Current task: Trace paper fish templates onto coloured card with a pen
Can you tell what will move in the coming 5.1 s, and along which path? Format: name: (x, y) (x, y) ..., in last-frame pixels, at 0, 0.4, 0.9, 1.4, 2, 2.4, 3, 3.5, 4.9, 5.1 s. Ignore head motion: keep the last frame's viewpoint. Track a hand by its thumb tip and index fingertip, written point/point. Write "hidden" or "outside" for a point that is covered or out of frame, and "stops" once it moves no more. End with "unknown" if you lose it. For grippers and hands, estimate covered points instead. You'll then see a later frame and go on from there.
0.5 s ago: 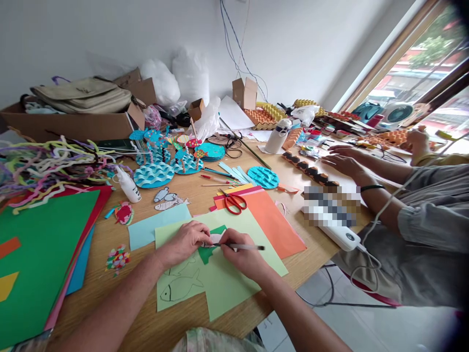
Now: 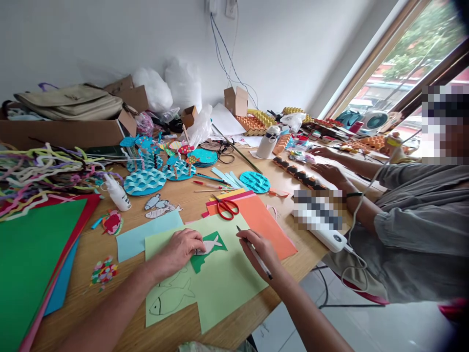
black ballpoint pen: (254, 252) (255, 243) (246, 234) (249, 234) (251, 230) (264, 247) (222, 259) (224, 258) (230, 254) (239, 253)
white paper fish template: (210, 245) (210, 246) (209, 246) (187, 212) (197, 209) stops
left hand: (199, 248)/(206, 255) (200, 255)/(206, 247) (197, 251)/(204, 247) (184, 219)/(183, 208) (191, 213)/(196, 207) (180, 243)/(193, 250) (184, 282)/(201, 271) (190, 277)/(201, 268) (193, 273)/(199, 267) (190, 276)/(199, 269)
right hand: (244, 239)/(236, 238) (254, 236)/(241, 234) (234, 242)/(226, 236) (251, 237)/(248, 235) (254, 237)/(246, 230) (253, 236)/(246, 231) (212, 254)/(208, 254) (212, 254)/(210, 255) (213, 249)/(214, 253) (222, 248)/(222, 253)

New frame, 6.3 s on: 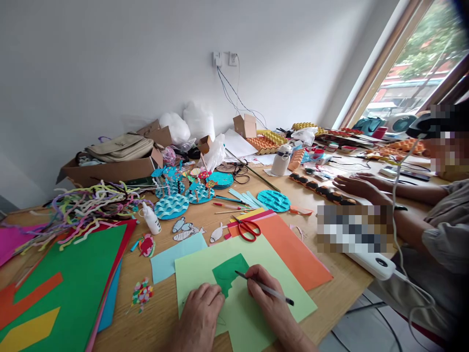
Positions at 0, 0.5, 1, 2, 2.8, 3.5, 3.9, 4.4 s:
black ballpoint pen: (264, 287) (262, 285) (251, 284) (253, 279) (249, 285) (246, 287) stops
left hand: (207, 307)/(226, 301) (211, 304)/(227, 298) (214, 303)/(226, 297) (211, 304)/(228, 298) (213, 303)/(228, 294) (216, 304)/(229, 294) (219, 306)/(228, 295) (214, 305)/(229, 295)
right hand: (249, 282)/(248, 284) (247, 281)/(246, 282) (238, 279)/(237, 279) (239, 274)/(239, 279) (238, 280)/(236, 281) (235, 281)/(231, 283) stops

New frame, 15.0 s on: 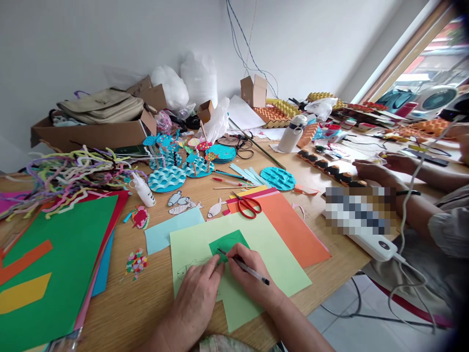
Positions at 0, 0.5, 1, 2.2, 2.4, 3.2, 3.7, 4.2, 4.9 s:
black ballpoint pen: (244, 265) (244, 266) (258, 262) (244, 266) stops
right hand: (232, 260)/(230, 264) (232, 260)/(229, 264) (243, 253)/(241, 255) (232, 261)/(227, 262) stops

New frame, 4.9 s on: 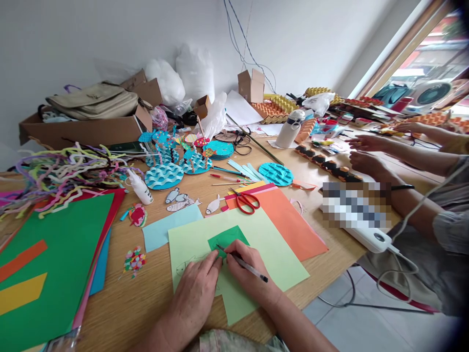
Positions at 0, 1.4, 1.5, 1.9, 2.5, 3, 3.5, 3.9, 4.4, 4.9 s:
black ballpoint pen: (242, 262) (246, 260) (253, 258) (275, 281) (269, 274) (276, 255) (296, 271) (285, 265) (267, 247) (258, 247)
left hand: (207, 271)/(221, 258) (208, 271)/(222, 258) (209, 271)/(222, 259) (206, 271)/(221, 258) (179, 287)/(189, 282) (159, 287)/(163, 271) (167, 288)/(176, 266) (179, 275)/(190, 250) (198, 252)/(201, 237) (199, 251)/(202, 236)
right hand: (231, 256)/(227, 258) (232, 254)/(228, 255) (237, 251)/(235, 252) (256, 267)/(249, 267) (269, 273)/(256, 265) (271, 264)/(268, 260) (283, 263)/(270, 252) (271, 257)/(262, 247) (252, 245)/(249, 235) (243, 243)/(245, 242)

